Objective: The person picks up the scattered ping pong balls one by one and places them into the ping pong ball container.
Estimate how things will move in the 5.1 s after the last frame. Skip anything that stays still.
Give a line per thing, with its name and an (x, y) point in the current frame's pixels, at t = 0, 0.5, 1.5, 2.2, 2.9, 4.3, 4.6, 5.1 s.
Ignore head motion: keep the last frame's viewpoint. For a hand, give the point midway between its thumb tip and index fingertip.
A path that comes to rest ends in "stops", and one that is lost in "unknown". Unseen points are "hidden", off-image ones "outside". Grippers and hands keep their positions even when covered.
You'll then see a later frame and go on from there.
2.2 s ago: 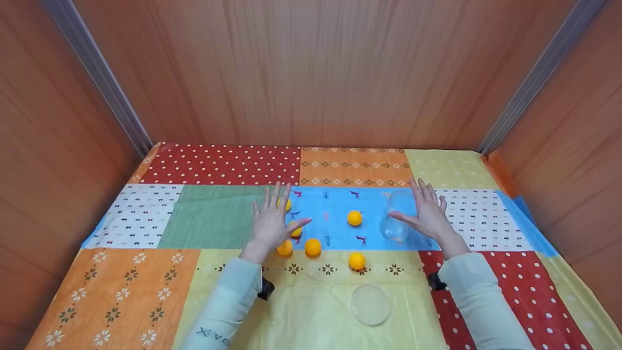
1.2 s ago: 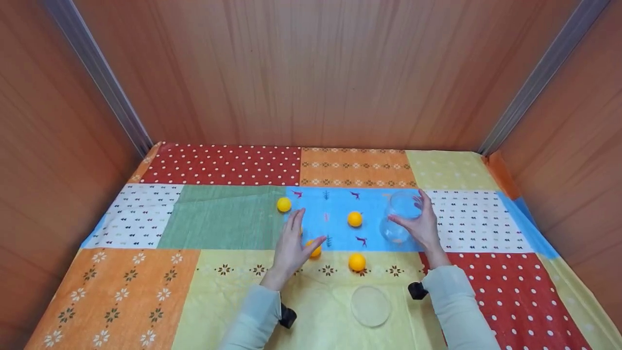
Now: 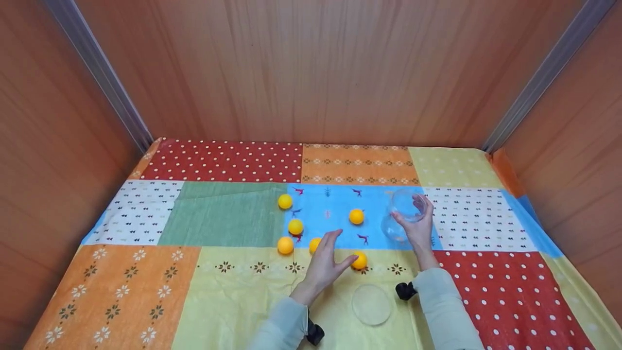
orange ping pong ball: (359, 261) (359, 261) (358, 260) (365, 243) (385, 219) (400, 223) stops
left hand: (346, 243) (358, 255) (359, 260) (365, 242) (384, 217) (405, 194) (398, 189) (379, 194)

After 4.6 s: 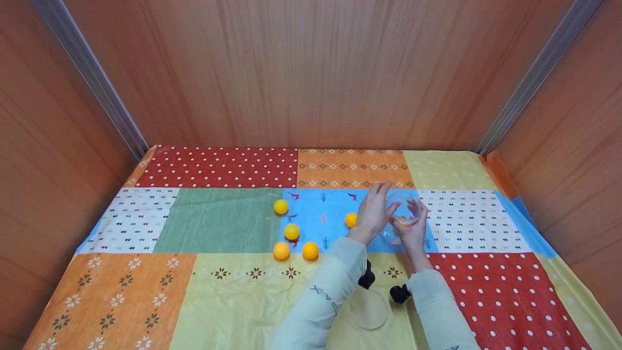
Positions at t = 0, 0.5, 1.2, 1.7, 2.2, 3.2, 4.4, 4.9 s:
orange ping pong ball: (351, 221) (351, 221) (351, 221) (351, 221) (353, 221) (362, 208) (397, 202) (401, 227)
left hand: (392, 192) (374, 198) (356, 214) (354, 217) (354, 220) (364, 206) (400, 201) (401, 199)

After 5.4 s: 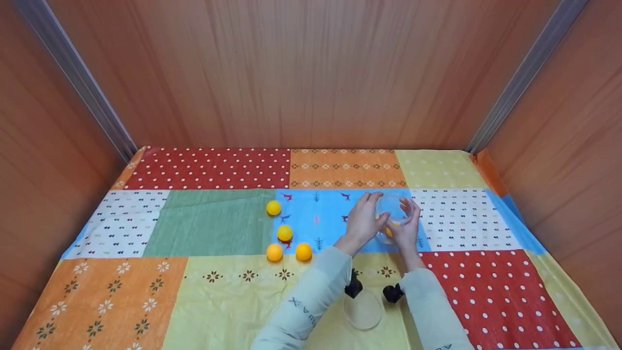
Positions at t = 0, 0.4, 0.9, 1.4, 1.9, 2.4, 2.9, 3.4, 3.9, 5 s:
orange ping pong ball: (303, 252) (303, 252) (303, 252) (303, 252) (303, 252) (303, 252) (304, 252) (306, 251) (318, 243) (362, 220)
left hand: (383, 204) (370, 211) (347, 221) (324, 228) (311, 241) (306, 246) (304, 249) (306, 248) (319, 239) (365, 216)

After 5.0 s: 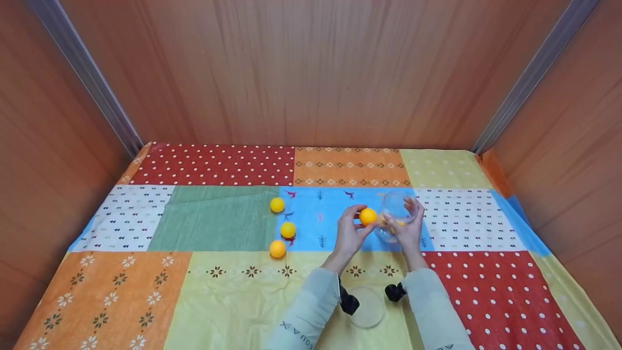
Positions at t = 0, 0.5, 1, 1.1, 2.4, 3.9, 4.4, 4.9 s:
orange ping pong ball: (367, 217) (383, 204) (394, 196) (389, 222) stops
left hand: (369, 215) (384, 203) (394, 195) (395, 194) (353, 212) (286, 236) (280, 242) (277, 245)

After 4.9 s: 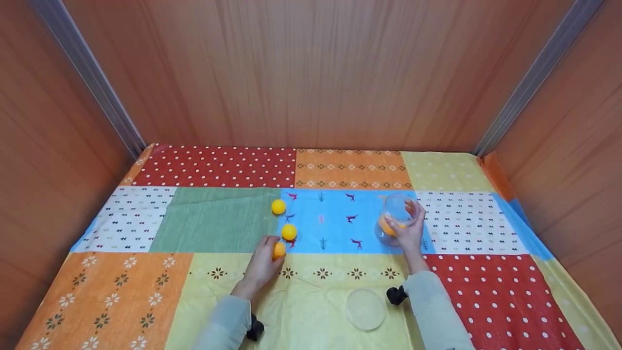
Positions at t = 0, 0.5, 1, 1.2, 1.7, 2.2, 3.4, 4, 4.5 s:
orange ping pong ball: (278, 250) (279, 248) (291, 243) (299, 241) (319, 236) (339, 231) (390, 209) (401, 202) (399, 215)
left hand: (278, 247) (278, 246) (292, 241) (299, 241) (319, 236) (340, 230) (392, 207) (402, 201) (396, 199)

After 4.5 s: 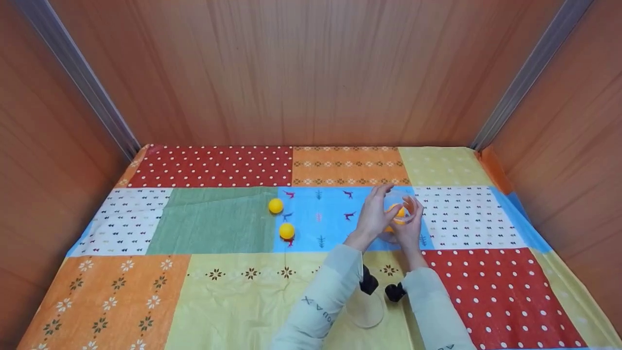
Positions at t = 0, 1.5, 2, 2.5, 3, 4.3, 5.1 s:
yellow-orange ping pong ball: (287, 230) (287, 230) (287, 230) (287, 230) (288, 230) (313, 218) (360, 205)
left hand: (394, 195) (308, 210) (288, 219) (284, 227) (284, 232) (309, 221) (357, 208)

